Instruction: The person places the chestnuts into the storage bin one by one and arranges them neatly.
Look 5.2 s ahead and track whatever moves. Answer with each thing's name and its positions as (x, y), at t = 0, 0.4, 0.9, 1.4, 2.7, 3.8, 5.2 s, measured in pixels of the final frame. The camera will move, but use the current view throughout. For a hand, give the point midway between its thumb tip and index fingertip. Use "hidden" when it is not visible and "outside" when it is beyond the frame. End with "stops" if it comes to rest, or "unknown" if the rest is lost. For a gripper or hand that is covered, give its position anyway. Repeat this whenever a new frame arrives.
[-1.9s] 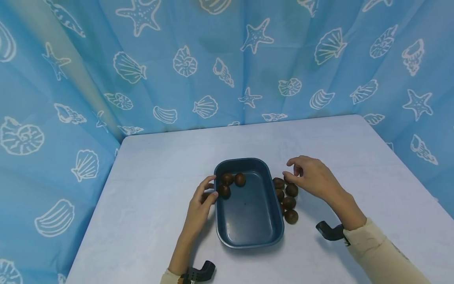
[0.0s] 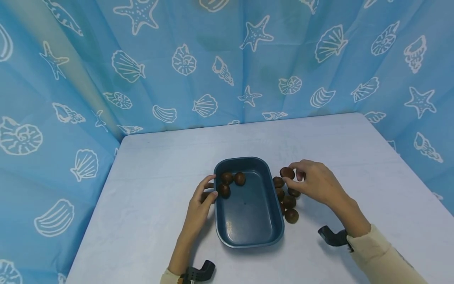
brown chestnut: (287, 174) (277, 176) (262, 180) (246, 185) (240, 191) stops
right hand: (289, 175) (279, 176) (262, 181) (248, 186) (244, 191) (288, 178) (299, 191)

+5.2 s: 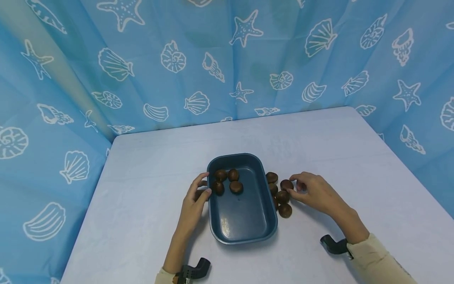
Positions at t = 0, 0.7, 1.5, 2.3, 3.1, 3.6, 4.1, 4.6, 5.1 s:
brown chestnut: (287, 185) (288, 185) (285, 180) (269, 182) (245, 193) (232, 196) (221, 198) (218, 195) (217, 195)
right hand: (291, 186) (291, 186) (288, 181) (272, 183) (248, 195) (237, 196) (226, 197) (223, 193) (221, 196)

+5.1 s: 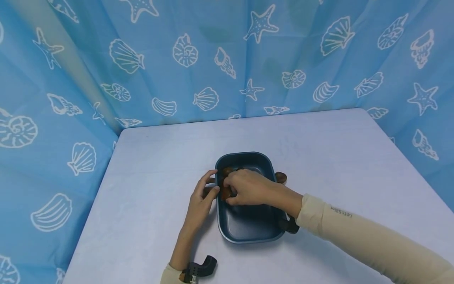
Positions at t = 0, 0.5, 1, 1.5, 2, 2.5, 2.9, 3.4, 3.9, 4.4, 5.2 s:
brown chestnut: (226, 193) (225, 195) (229, 203) (231, 199) stops
brown chestnut: (294, 211) (294, 211) (294, 211) (294, 211) (294, 211) (294, 210) (295, 211) (298, 197) (278, 190) (256, 191) (246, 197)
right hand: (230, 195) (230, 197) (229, 192) (257, 175) (289, 189) (296, 208) (297, 210) (300, 198) (279, 190) (259, 192) (247, 195)

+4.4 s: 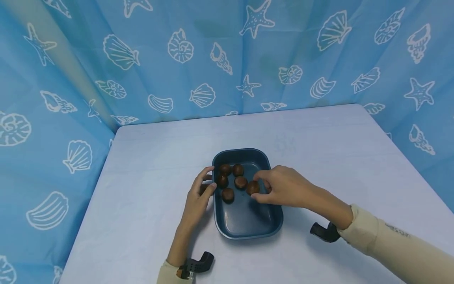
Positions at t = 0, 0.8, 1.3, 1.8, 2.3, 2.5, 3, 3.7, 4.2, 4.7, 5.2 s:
brown chestnut: (253, 188) (242, 194) stops
right hand: (256, 188) (243, 192) (242, 193) (249, 196) (258, 181) (269, 178) (289, 185) (293, 193) (292, 194) (295, 192) (295, 191)

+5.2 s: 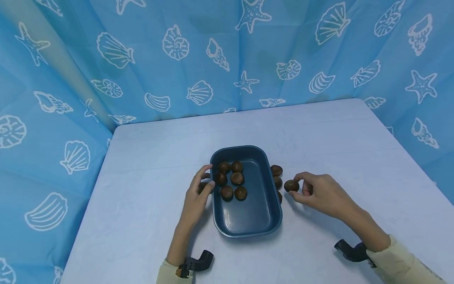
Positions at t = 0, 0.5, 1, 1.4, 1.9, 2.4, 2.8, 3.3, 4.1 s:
brown chestnut: (292, 186) (289, 186) (285, 186) (282, 188) (276, 189) (271, 191) (267, 192) (262, 194) (250, 200)
right hand: (294, 188) (292, 187) (288, 188) (284, 190) (278, 191) (274, 193) (268, 194) (264, 194) (253, 200)

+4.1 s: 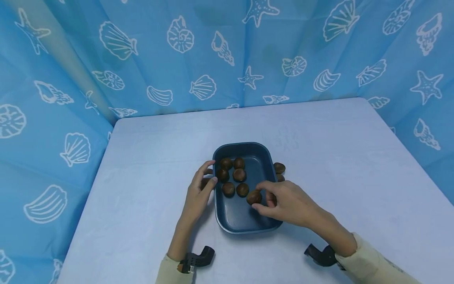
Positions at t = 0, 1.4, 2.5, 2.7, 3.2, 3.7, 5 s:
brown chestnut: (254, 197) (231, 205) stops
right hand: (257, 197) (236, 205) (273, 181) (280, 183) (281, 192) stops

